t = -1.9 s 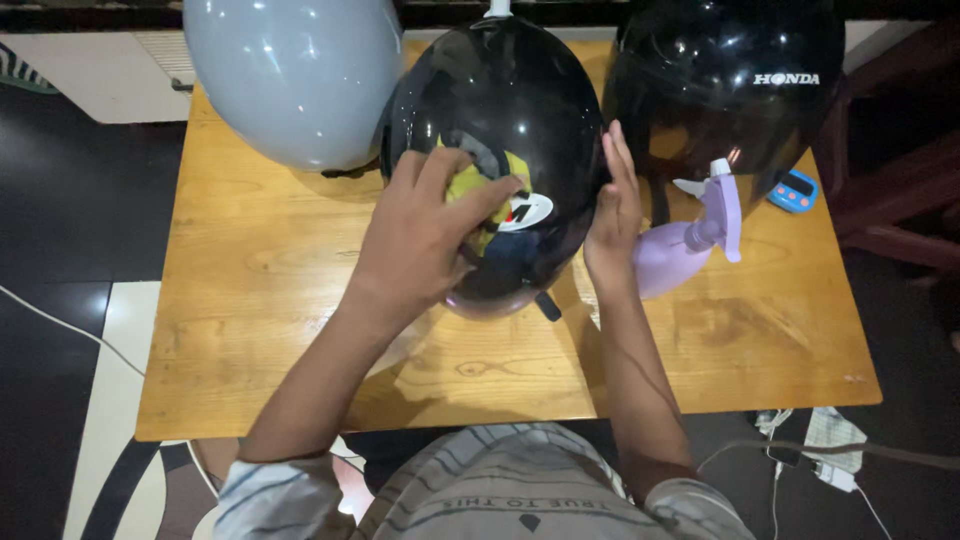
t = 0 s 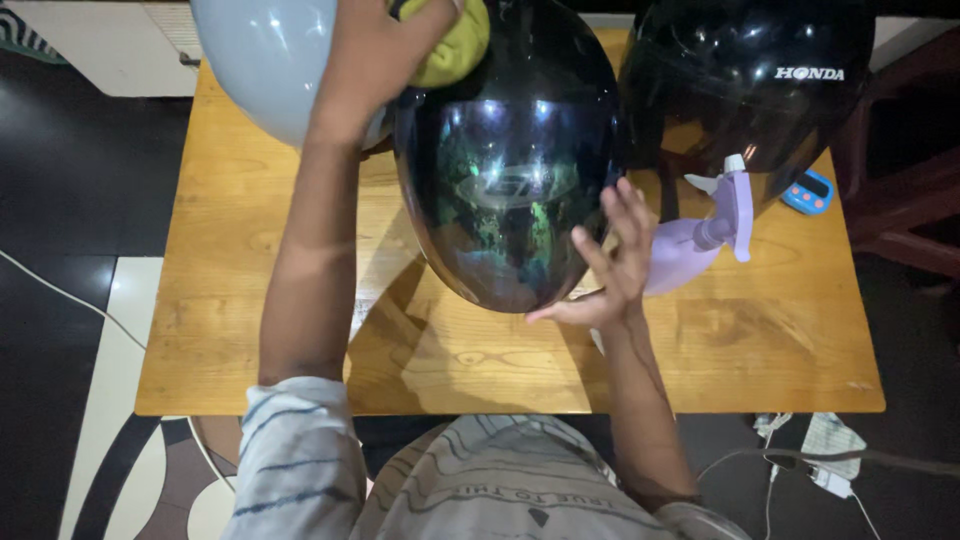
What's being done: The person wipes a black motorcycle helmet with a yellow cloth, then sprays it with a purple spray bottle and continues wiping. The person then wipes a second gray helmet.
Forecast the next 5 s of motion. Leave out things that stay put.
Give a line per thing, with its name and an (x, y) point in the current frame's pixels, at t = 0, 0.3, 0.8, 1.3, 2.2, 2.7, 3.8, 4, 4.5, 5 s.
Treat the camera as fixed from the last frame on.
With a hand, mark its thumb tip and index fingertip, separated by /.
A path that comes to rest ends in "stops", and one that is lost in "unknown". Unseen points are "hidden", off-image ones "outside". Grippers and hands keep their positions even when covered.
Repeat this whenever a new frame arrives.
yellow cloth with black trim: hidden (456, 54) (437, 115) (559, 150) (293, 105) (284, 106) (457, 155) (425, 158) (419, 154) (454, 159)
black helmet with iridescent visor: (510, 150) (516, 149) (525, 151) (513, 155) (513, 155) (513, 155) (513, 155) (513, 155) (507, 152) (510, 125)
purple spray bottle: (699, 237) (699, 237) (699, 237) (702, 230) (683, 289) (732, 300) (645, 225) (656, 206) stops
right hand: (522, 311)/(575, 221) (538, 309)/(588, 218) (538, 309)/(588, 220) (684, 225)/(762, 180) (630, 284)/(593, 238) (691, 297)/(645, 254) (657, 196)/(677, 159) (653, 271)/(731, 196) (513, 318)/(530, 186) (513, 291)/(513, 148)

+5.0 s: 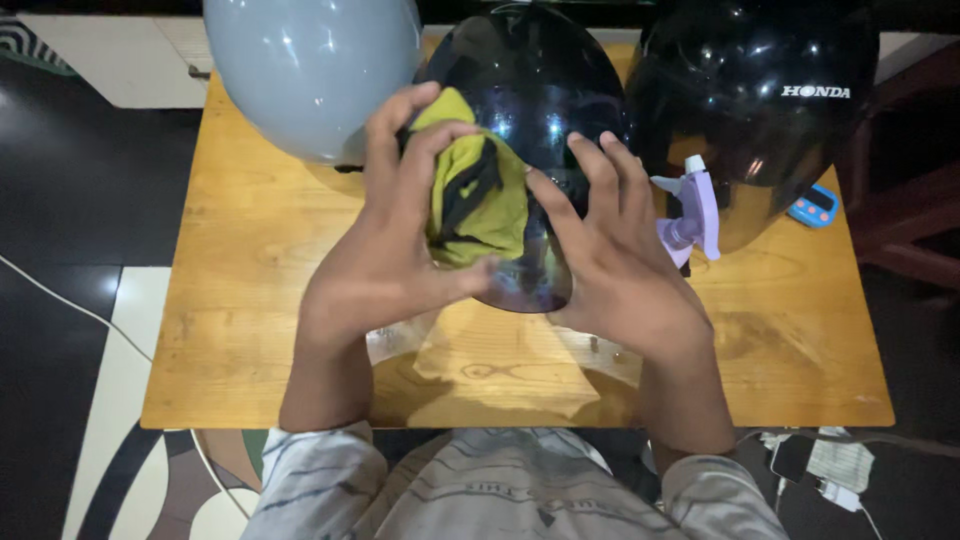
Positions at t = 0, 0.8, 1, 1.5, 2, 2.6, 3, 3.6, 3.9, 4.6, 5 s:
yellow cloth with black trim: (474, 185) (480, 203) (430, 148) (485, 176) (515, 242) (452, 156) (433, 145) (486, 217) (489, 187) (439, 123) (422, 120)
left hand: (466, 235)/(440, 130) (485, 227)/(502, 157) (465, 206)/(452, 106) (512, 239)/(481, 178) (510, 248)/(510, 197) (482, 186)/(461, 126) (489, 185)/(474, 126) (486, 227)/(482, 171) (491, 203)/(482, 153) (490, 151)/(455, 87) (473, 157)/(441, 106)
right hand: (529, 310)/(530, 174) (544, 328)/(550, 159) (537, 324)/(551, 158) (542, 324)/(554, 155) (541, 338)/(566, 145) (537, 317)/(598, 202) (533, 316)/(600, 198) (524, 315)/(586, 184) (529, 324)/(589, 182) (527, 323)/(587, 186) (521, 315)/(587, 185)

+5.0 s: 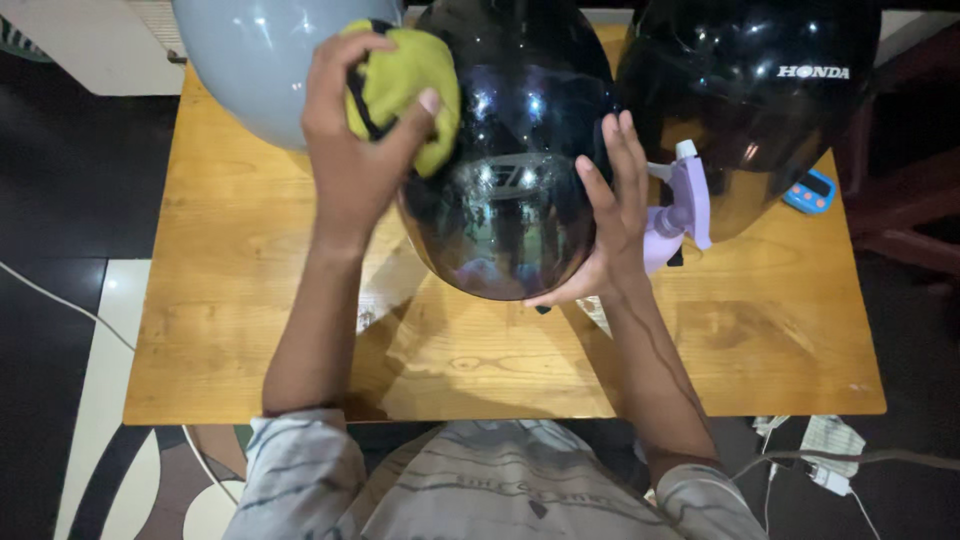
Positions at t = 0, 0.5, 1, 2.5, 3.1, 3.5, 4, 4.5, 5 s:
yellow cloth with black trim: (402, 93) (386, 133) (407, 184) (403, 152) (442, 198) (465, 213) (420, 167) (417, 138) (425, 141)
left hand: (457, 132)/(421, 77) (435, 171)/(402, 118) (424, 213)/(396, 174) (438, 175)/(419, 120) (446, 210)/(436, 147) (464, 222)/(493, 185) (441, 191)/(444, 159) (476, 214)/(436, 132) (465, 193)/(432, 134)
right hand: (511, 298)/(577, 160) (525, 302)/(586, 159) (540, 297)/(603, 178) (527, 301)/(592, 191) (526, 310)/(592, 198) stops

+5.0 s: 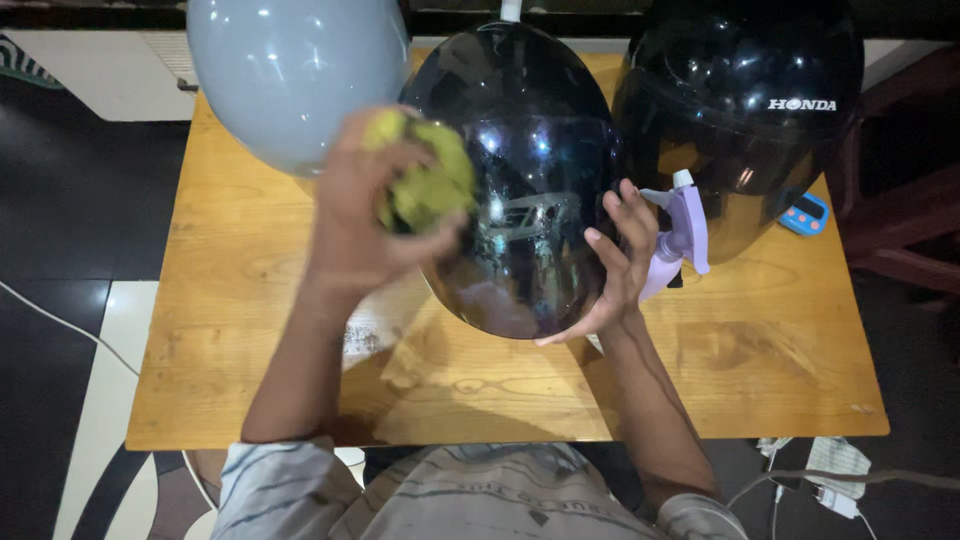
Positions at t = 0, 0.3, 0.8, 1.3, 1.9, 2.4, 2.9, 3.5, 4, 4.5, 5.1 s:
yellow cloth with black trim: (425, 174) (419, 174) (384, 172) (440, 208) (420, 171) (403, 142) (436, 178) (484, 221) (486, 229) (505, 255) (435, 177)
black helmet with iridescent visor: (509, 177) (509, 176) (487, 173) (503, 179) stops
left hand: (462, 222)/(432, 167) (464, 240)/(445, 179) (430, 224)/(408, 159) (463, 257)/(451, 192) (461, 239)/(444, 171) (456, 185)/(425, 126) (468, 227)/(450, 170) (483, 249)/(468, 208) (504, 264)/(479, 213) (512, 292)/(506, 245) (486, 238)/(463, 178)
right hand: (524, 338)/(586, 230) (526, 336)/(586, 230) (523, 341)/(563, 205) (524, 352)/(559, 196) (511, 340)/(566, 209) stops

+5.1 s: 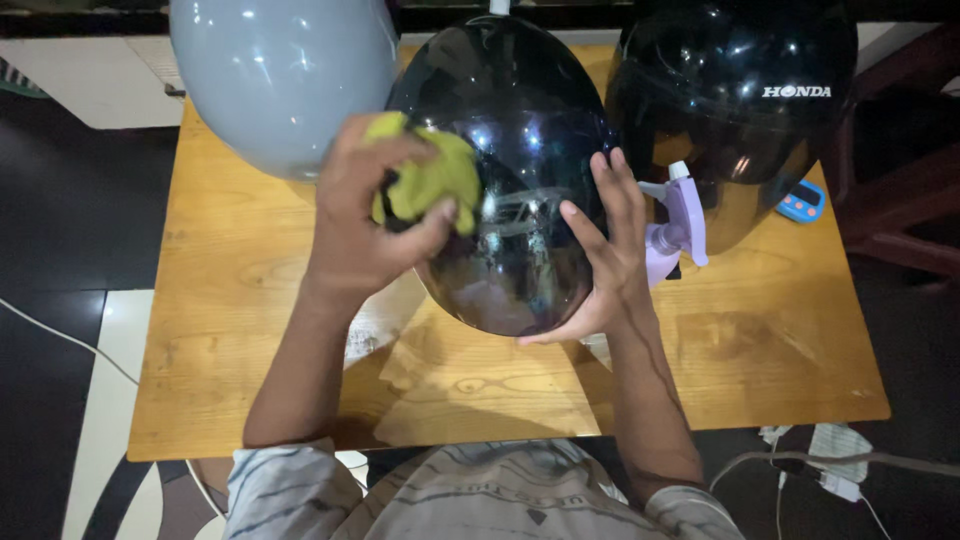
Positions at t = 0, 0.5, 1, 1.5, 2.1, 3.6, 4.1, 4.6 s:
yellow cloth with black trim: (429, 174) (429, 171) (491, 245) (521, 281) (433, 163) (541, 205) (609, 160) (624, 145)
left hand: (482, 235)/(457, 174) (485, 234)/(450, 167) (499, 288)/(493, 217) (527, 311)/(529, 256) (482, 229)/(457, 147) (506, 330)/(484, 202) (465, 307)/(503, 183) (475, 337)/(510, 190)
right hand: (508, 336)/(560, 207) (506, 331)/(559, 208) (503, 327)/(561, 205) (502, 328)/(559, 205) (518, 350)/(572, 210) (562, 231)/(559, 145) (570, 194)/(613, 144) (594, 176)/(621, 117)

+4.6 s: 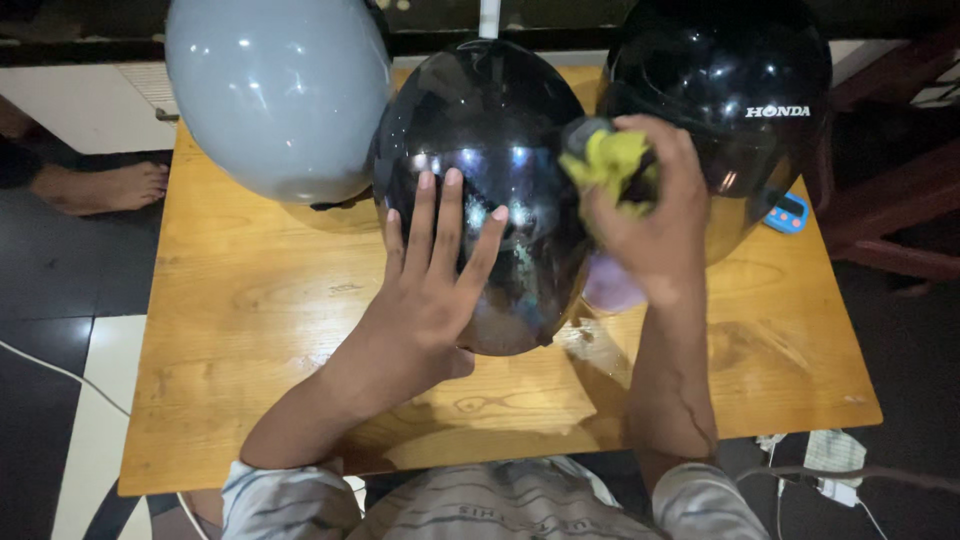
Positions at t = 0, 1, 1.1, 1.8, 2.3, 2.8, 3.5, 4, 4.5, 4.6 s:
yellow cloth with black trim: (609, 165) (591, 216) (605, 185) (598, 192) (612, 166) (603, 168) (595, 199) (608, 181) (583, 208) (593, 199)
left hand: (468, 356)/(499, 212) (478, 363)/(501, 208) (479, 364)/(503, 208) (475, 360)/(501, 208) (482, 364)/(509, 214) (482, 346)/(518, 218) (486, 352)/(522, 222) (488, 349)/(524, 224) (496, 353)/(524, 224) (497, 357)/(525, 226)
right hand: (581, 196)/(605, 138) (582, 246)/(581, 193) (585, 226)/(597, 172) (585, 225)/(612, 175) (588, 193)/(630, 149) (590, 206)/(618, 118) (564, 229)/(580, 166) (587, 180)/(615, 157) (623, 187)/(598, 163) (627, 182)/(603, 164)

